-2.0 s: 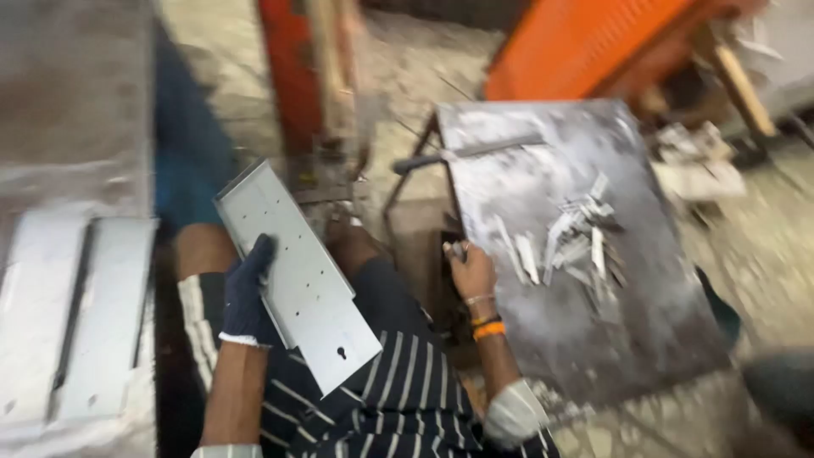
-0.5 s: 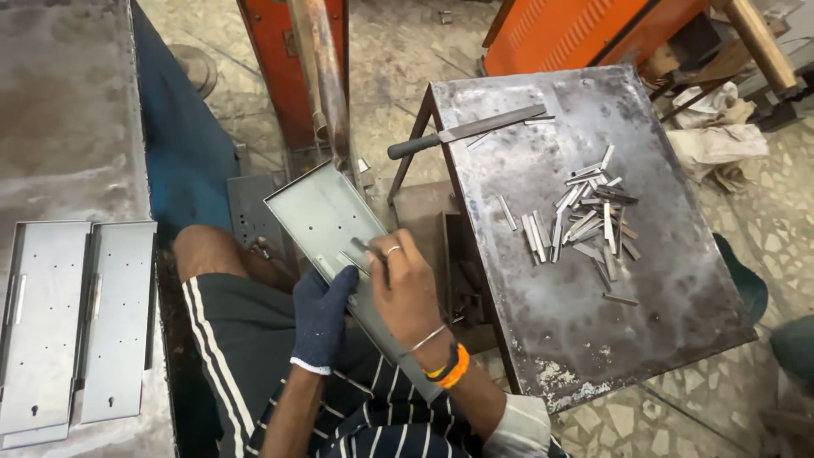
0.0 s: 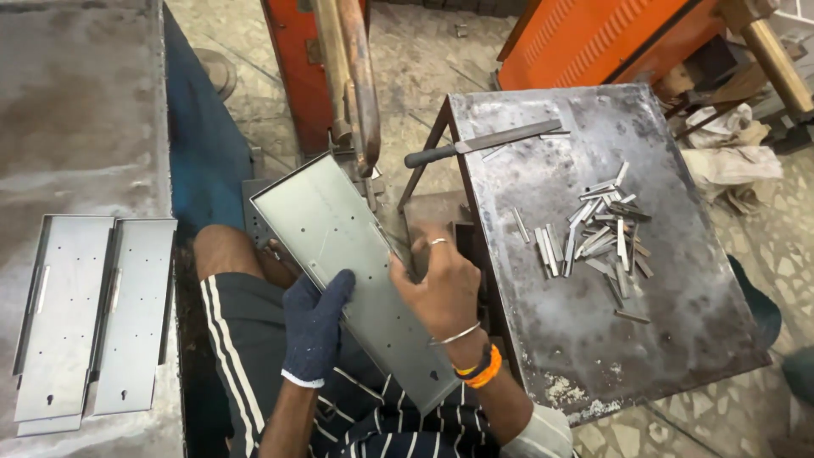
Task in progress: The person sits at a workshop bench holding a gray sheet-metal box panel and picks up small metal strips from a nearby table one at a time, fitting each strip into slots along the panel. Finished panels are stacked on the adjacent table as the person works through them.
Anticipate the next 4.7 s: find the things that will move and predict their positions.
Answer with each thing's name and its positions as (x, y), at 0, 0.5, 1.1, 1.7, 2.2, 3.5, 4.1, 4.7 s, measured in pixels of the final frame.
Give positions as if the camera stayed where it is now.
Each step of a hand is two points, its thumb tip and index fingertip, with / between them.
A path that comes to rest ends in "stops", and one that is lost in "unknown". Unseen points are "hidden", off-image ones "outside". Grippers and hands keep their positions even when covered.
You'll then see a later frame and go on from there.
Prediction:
gray sheet-metal panel: (356, 282) (344, 255) (351, 235) (354, 229) (331, 188) (216, 295) outside outside
gray sheet-metal panel: (134, 314) (134, 314) (134, 314) (134, 314) (134, 314) (134, 314) (134, 314) (153, 310)
flat metal spacer piece: (390, 246) (395, 225) (395, 209) (398, 200) (389, 189) hidden (203, 405) (236, 333)
small metal strip: (379, 244) (376, 207) (377, 186) (381, 172) (367, 147) (239, 237) outside outside
left hand: (346, 277)/(351, 271) (349, 260)/(337, 233) (348, 237)/(341, 221) (346, 221)/(339, 197) (325, 175)/(320, 155) (233, 267)/(220, 250) outside (194, 292)/(180, 296)
right hand: (397, 255)/(416, 228) (388, 232)/(393, 199) (383, 209)/(390, 188) (385, 200)/(398, 183) (385, 201)/(381, 163) (272, 250)/(304, 256) (217, 400)/(213, 400) (243, 345)/(237, 344)

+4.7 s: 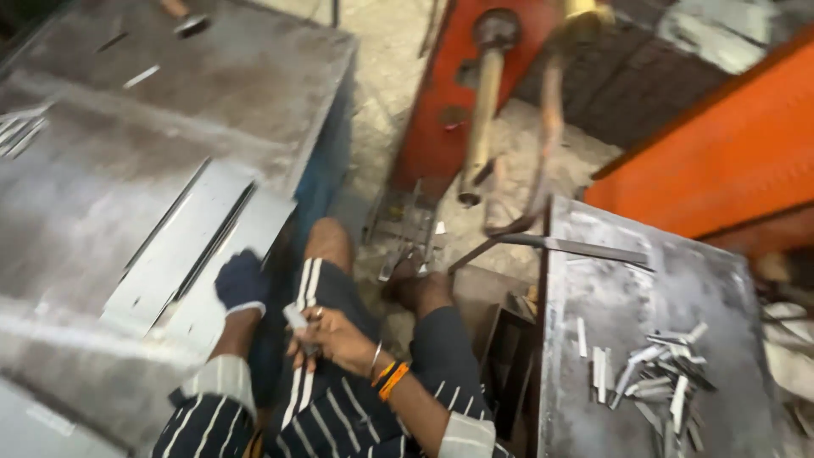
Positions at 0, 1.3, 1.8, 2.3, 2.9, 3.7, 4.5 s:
gray sheet-metal panel: (233, 270) hidden (387, 290) (407, 309) (406, 302) (414, 300) (454, 283)
flat metal spacer piece: (298, 319) (572, 355) (523, 333) (474, 305) (443, 288) (451, 285) (493, 260)
small metal strip: (581, 337) (581, 337) (559, 324) (511, 293) (453, 290) (468, 269) (523, 242)
right hand: (300, 333)/(293, 330) (567, 351)/(579, 354) (520, 330)/(549, 333) (466, 300)/(472, 303) (434, 292)/(443, 282) (444, 287)/(455, 279) (487, 258)/(497, 245)

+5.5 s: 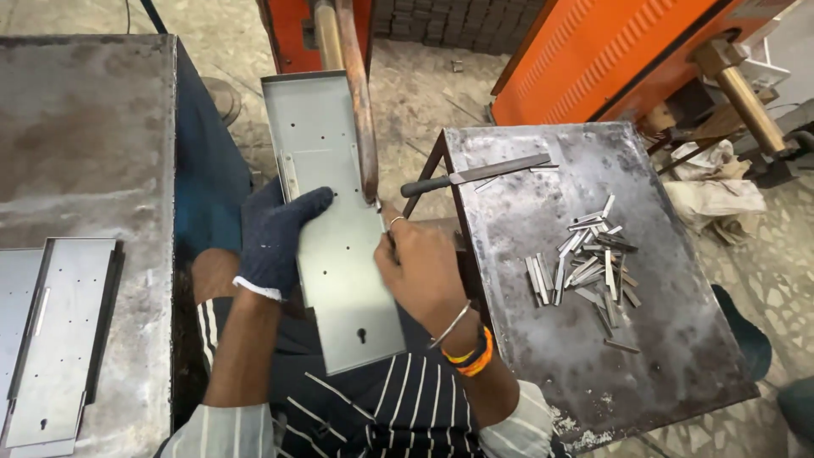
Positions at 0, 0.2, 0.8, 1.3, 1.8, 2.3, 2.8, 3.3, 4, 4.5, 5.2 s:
gray sheet-metal panel: (333, 223) (332, 222) (338, 247) (335, 235) (339, 227) (324, 254) (179, 377) outside hidden hidden hidden
gray sheet-metal panel: (61, 341) (61, 341) (61, 341) (61, 341) (61, 341) (61, 341) (61, 341) (61, 341) (72, 343) (122, 335) (200, 284)
flat metal spacer piece: (387, 226) (386, 231) (388, 254) (391, 249) (392, 240) (377, 264) (273, 357) (187, 435) (238, 358) (258, 334) (485, 279)
small metal strip: (360, 176) (358, 167) (369, 209) (366, 193) (369, 181) (353, 207) (218, 361) outside hidden hidden hidden
left hand: (323, 195)/(325, 181) (324, 197)/(325, 179) (324, 234)/(324, 211) (323, 223)/(323, 203) (328, 208)/(328, 188) (304, 234)/(307, 217) (169, 374)/(158, 368) outside (144, 333)/(39, 324) (171, 349)/(78, 327) (188, 266)/(177, 259)
right hand: (383, 240)/(385, 206) (382, 242)/(385, 205) (384, 269)/(392, 257) (384, 261)/(383, 225) (387, 247)/(388, 213) (368, 268)/(369, 241) (228, 394)/(256, 380) (205, 437)/(202, 437) (247, 378)/(253, 365) (264, 357)/(268, 347) (467, 273)/(478, 284)

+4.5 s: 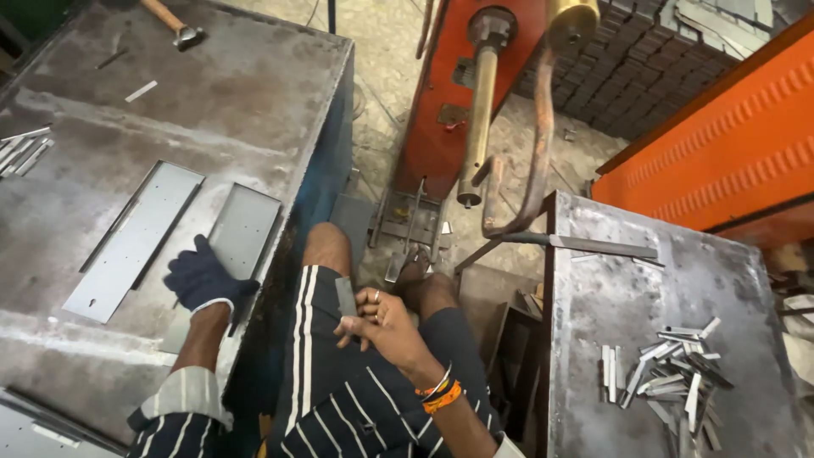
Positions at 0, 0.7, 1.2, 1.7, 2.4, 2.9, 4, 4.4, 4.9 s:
gray sheet-metal panel: (229, 261) (321, 239) (437, 308) (444, 309) (453, 307) (449, 275) (463, 275) (482, 275) (484, 270)
flat metal spacer piece: (346, 299) (546, 331) (587, 346) (589, 343) (453, 320) (451, 265) (487, 253) (510, 250) (515, 240)
small metal strip: hidden hidden hidden (602, 339) (448, 295) (440, 264) (481, 245) (504, 237) (508, 233)
left hand: (256, 288)/(198, 242) (311, 221)/(303, 213) (413, 272)/(418, 272) (424, 281)/(423, 270) (435, 301)/(432, 294) (434, 272)/(431, 260) (444, 262)/(439, 240) (466, 239)/(467, 223) (469, 241)/(466, 222)
right hand: (346, 321)/(349, 314) (531, 319)/(538, 334) (582, 348)/(599, 356) (582, 345)/(593, 351) (456, 327)/(459, 313) (457, 273)/(459, 273) (482, 268)/(491, 252) (504, 259)/(508, 255) (511, 248)/(519, 231)

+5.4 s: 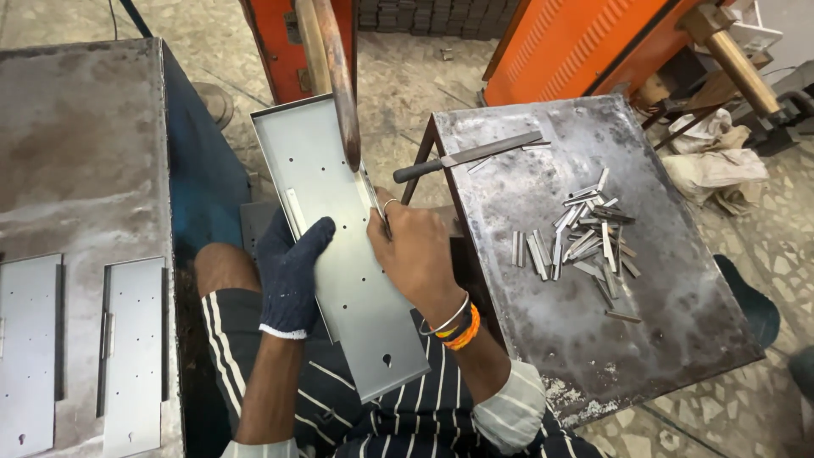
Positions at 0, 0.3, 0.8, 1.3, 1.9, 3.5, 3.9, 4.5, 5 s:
gray sheet-metal panel: (341, 247) (337, 240) (341, 231) (334, 216) (304, 179) (96, 456) outside outside outside
flat metal spacer piece: (376, 204) (376, 206) (378, 206) (378, 201) (372, 203) (247, 327) (242, 343) (223, 333) (238, 327)
small metal strip: (364, 196) (363, 197) (366, 198) (364, 185) (354, 165) hidden hidden hidden outside
left hand: (326, 225)/(321, 207) (325, 226)/(318, 206) (327, 228)/(321, 207) (324, 209)/(318, 188) (306, 173)/(304, 156) (83, 430)/(78, 445) unknown
right hand: (371, 213)/(377, 190) (370, 214)/(378, 191) (371, 214)/(377, 190) (365, 205)/(390, 217) (370, 215)/(370, 177) (253, 333)/(253, 337) (248, 349)/(250, 350) (238, 345)/(234, 345) (240, 336)/(231, 332)

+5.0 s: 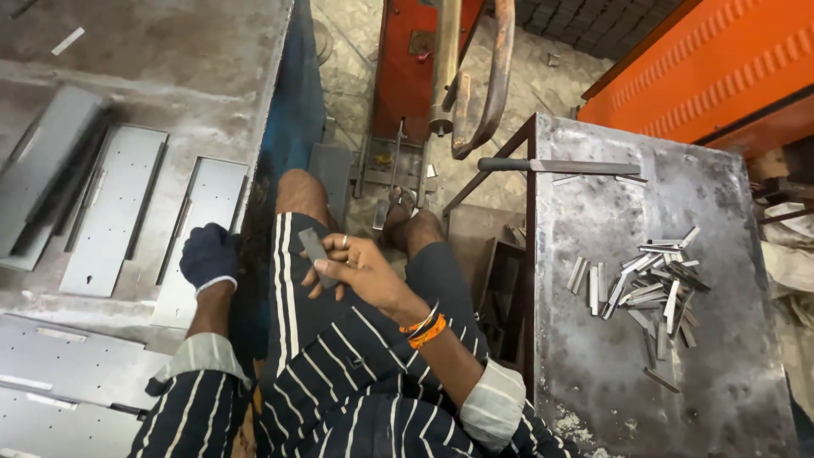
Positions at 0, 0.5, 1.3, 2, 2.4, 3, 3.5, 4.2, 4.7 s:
gray sheet-metal panel: (201, 242) (205, 220) (397, 251) (389, 245) (413, 245) (408, 246) (413, 246) (452, 218) (454, 216)
flat metal spacer piece: (317, 254) (325, 257) (513, 258) (567, 271) (427, 248) (408, 231) (439, 227) (481, 191) (487, 190)
small metal strip: (581, 276) (581, 276) (581, 276) (576, 268) (423, 232) (408, 222) (435, 215) (483, 180) (489, 172)
left hand: (237, 235)/(225, 240) (218, 221)/(196, 225) (359, 212)/(378, 212) (350, 225)/(360, 223) (395, 235)/(400, 234) (392, 238)/(395, 233) (393, 236)/(393, 229) (434, 203)/(428, 180) (439, 197)/(433, 171)
right hand: (318, 263)/(308, 257) (325, 263)/(315, 259) (497, 245)/(496, 263) (561, 275)/(569, 277) (424, 249)/(432, 243) (412, 243)/(413, 224) (435, 236)/(445, 221) (472, 197)/(484, 168) (476, 194)/(490, 166)

